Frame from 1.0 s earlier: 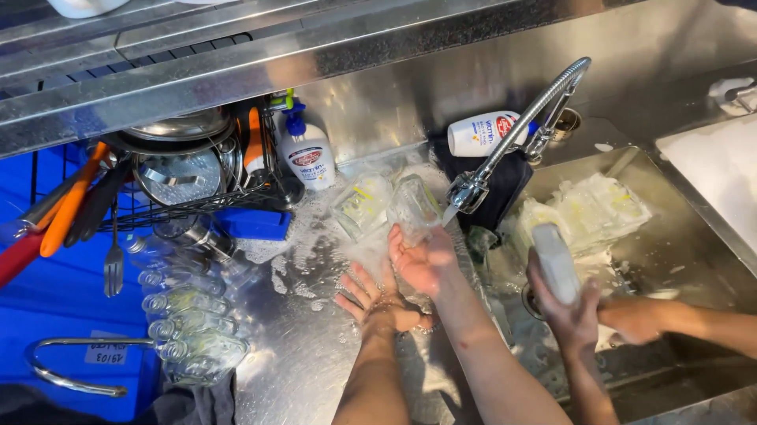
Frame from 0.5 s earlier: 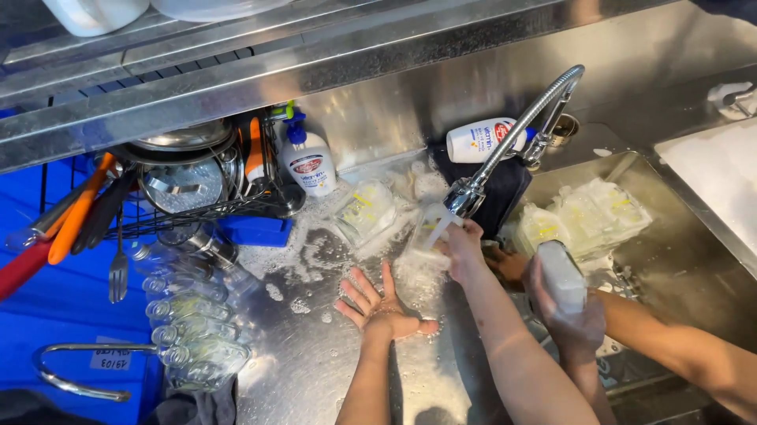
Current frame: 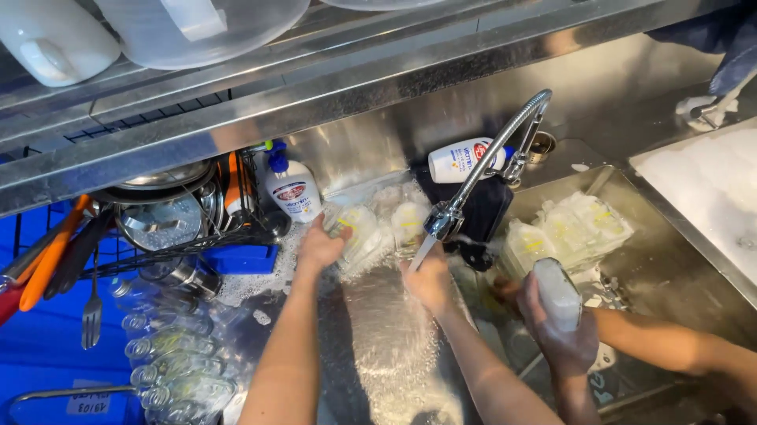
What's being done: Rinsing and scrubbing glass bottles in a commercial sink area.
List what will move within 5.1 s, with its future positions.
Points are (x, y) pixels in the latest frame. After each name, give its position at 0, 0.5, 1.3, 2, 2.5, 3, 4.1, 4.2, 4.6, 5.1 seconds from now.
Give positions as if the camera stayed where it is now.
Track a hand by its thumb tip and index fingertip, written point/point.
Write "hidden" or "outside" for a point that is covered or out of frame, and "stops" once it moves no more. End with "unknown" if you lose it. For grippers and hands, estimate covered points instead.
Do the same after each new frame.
clear glass bottle with yellow label: hidden hidden (411, 268) (405, 279) (396, 292) (326, 261) (333, 264) stops
clear glass bottle with yellow label: (358, 234) (377, 263) (356, 246) (356, 249) (356, 249) hidden (405, 291) (412, 280) (433, 257) (415, 288)
left hand: (355, 230)/(328, 219) (398, 293)/(364, 274) (348, 254)/(336, 242) (436, 353)/(433, 330) (368, 290)/(371, 279) (313, 248)/(334, 257) (404, 338)/(377, 315) (405, 345)/(406, 330) (424, 258)/(423, 242) (194, 324)/(160, 326)
right hand: (402, 261)/(415, 238) (399, 279)/(407, 273) (409, 276)/(420, 249) (414, 268)/(412, 255) (389, 268)/(391, 259) (337, 267)/(335, 240) (404, 280)/(417, 250) (411, 282)/(424, 251) (423, 258)/(440, 247) (411, 283)/(432, 263)

